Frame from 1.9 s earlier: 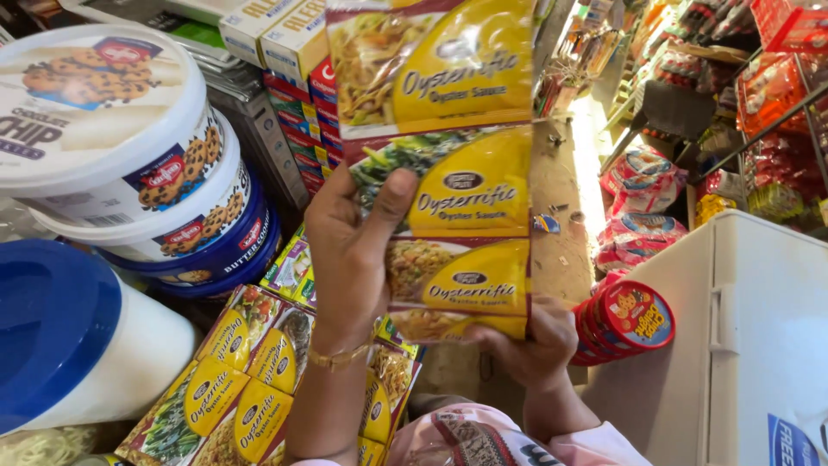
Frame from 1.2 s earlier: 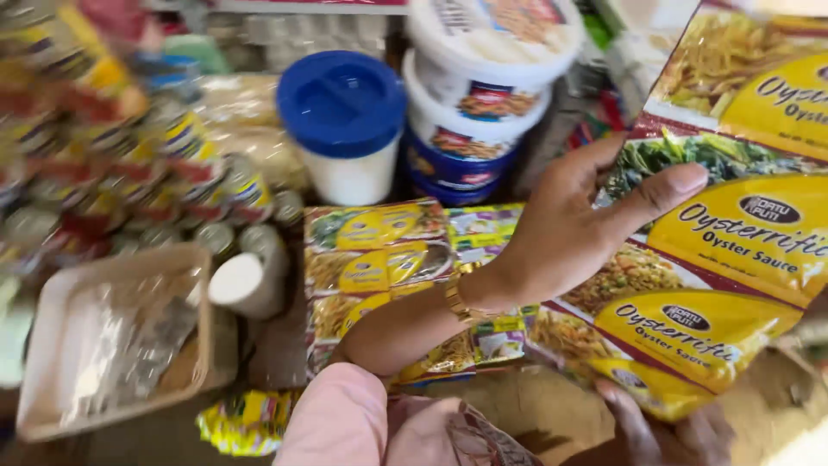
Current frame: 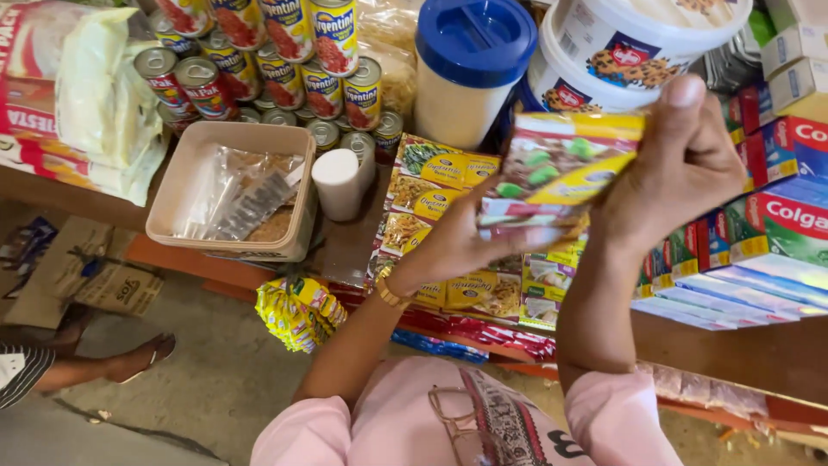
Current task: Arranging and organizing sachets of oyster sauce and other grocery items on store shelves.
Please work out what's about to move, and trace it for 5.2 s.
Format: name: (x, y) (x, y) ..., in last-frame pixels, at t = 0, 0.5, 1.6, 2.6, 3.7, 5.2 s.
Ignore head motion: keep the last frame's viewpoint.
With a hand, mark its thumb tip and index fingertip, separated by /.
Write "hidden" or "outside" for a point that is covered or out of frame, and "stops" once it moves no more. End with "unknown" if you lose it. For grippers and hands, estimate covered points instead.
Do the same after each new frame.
strip of yellow oyster sauce sachets: (559, 175) (544, 152) (591, 218) (669, 212) outside (631, 21)
left hand: (532, 234)/(537, 182) (482, 200)/(478, 180) (494, 178)/(556, 206) (556, 245)/(584, 243) outside outside
right hand: (694, 85)/(647, 152) (613, 114)/(607, 106) (631, 212)/(665, 191) (713, 156)/(767, 127) outside outside

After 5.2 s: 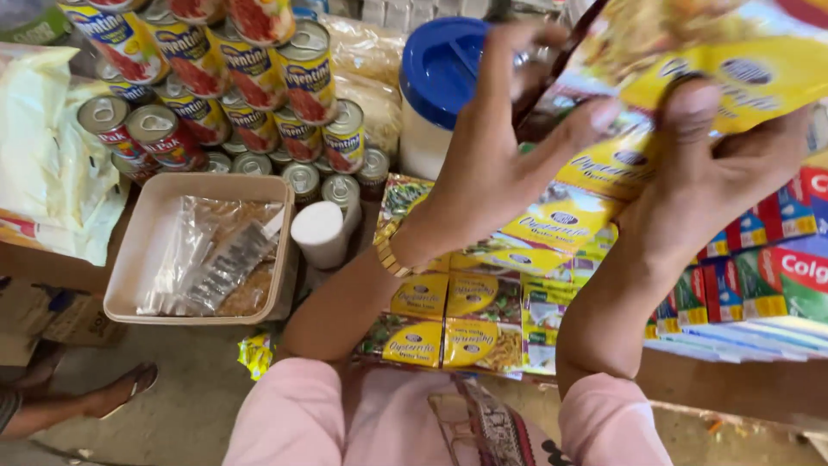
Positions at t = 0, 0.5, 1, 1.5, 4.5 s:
strip of yellow oyster sauce sachets: (634, 129) (546, 250) (508, 282) (494, 280) hidden
left hand: (601, 117)/(562, 53) (515, 322)/(502, 291) (496, 352)/(481, 304) (490, 355)/(487, 305) (550, 415)/(570, 408)
right hand: (688, 92)/(731, 52) (611, 183)/(620, 167) (524, 220)/(532, 212) (510, 232)/(535, 205) outside

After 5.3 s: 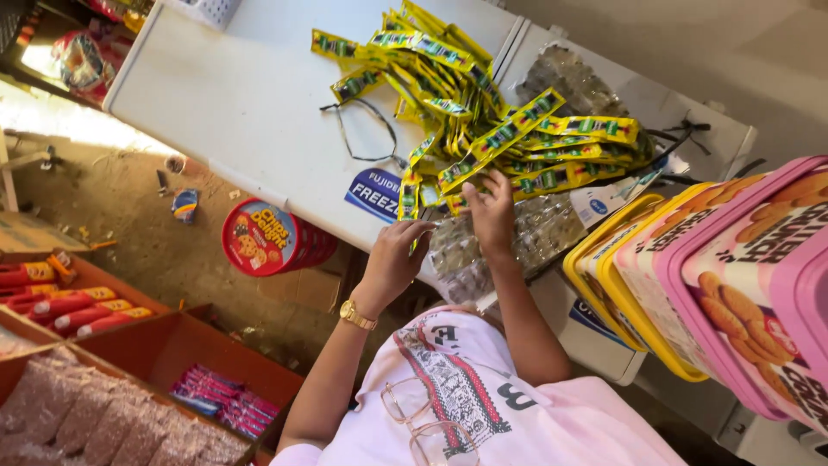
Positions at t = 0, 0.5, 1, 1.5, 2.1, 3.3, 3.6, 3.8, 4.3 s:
black plastic tie loop: (365, 129) (365, 129) (303, 140) (206, 447) outside outside outside outside outside
left hand: (428, 240)/(431, 227) (385, 168)/(391, 141) (274, 145)/(279, 143) (229, 408)/(232, 399) outside outside outside outside outside
right hand: (467, 182)/(480, 169) (501, 177)/(500, 179) (455, 167)/(449, 167) (228, 370)/(230, 369) outside outside outside outside outside

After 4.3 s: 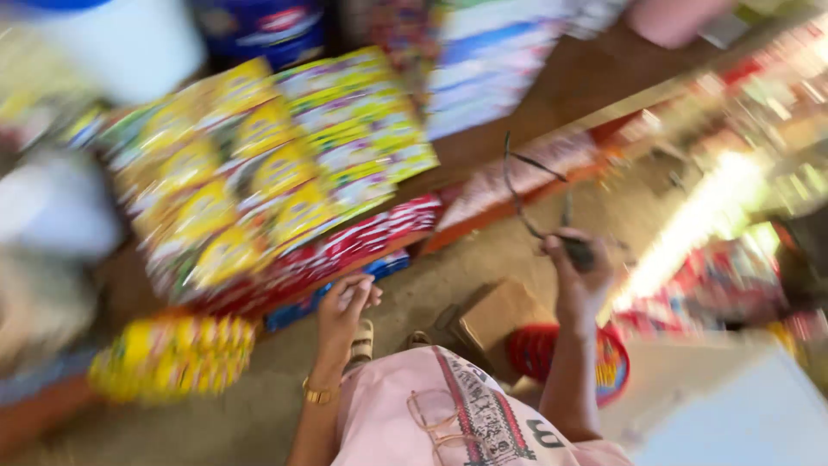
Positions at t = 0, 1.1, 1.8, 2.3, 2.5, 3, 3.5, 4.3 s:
black plastic tie loop: (541, 201) outside outside outside outside outside outside hidden
white perforated plastic basket: outside outside outside outside outside outside (811, 397) outside
left hand: (368, 286)/(375, 281) (519, 303)/(522, 308) (790, 436)/(795, 437) (809, 449)/(799, 440) (792, 453)/(774, 431) outside (733, 322)/(736, 331) (757, 332)/(748, 299)
right hand: (552, 239)/(558, 233) outside outside outside outside outside outside (584, 438)/(607, 453)

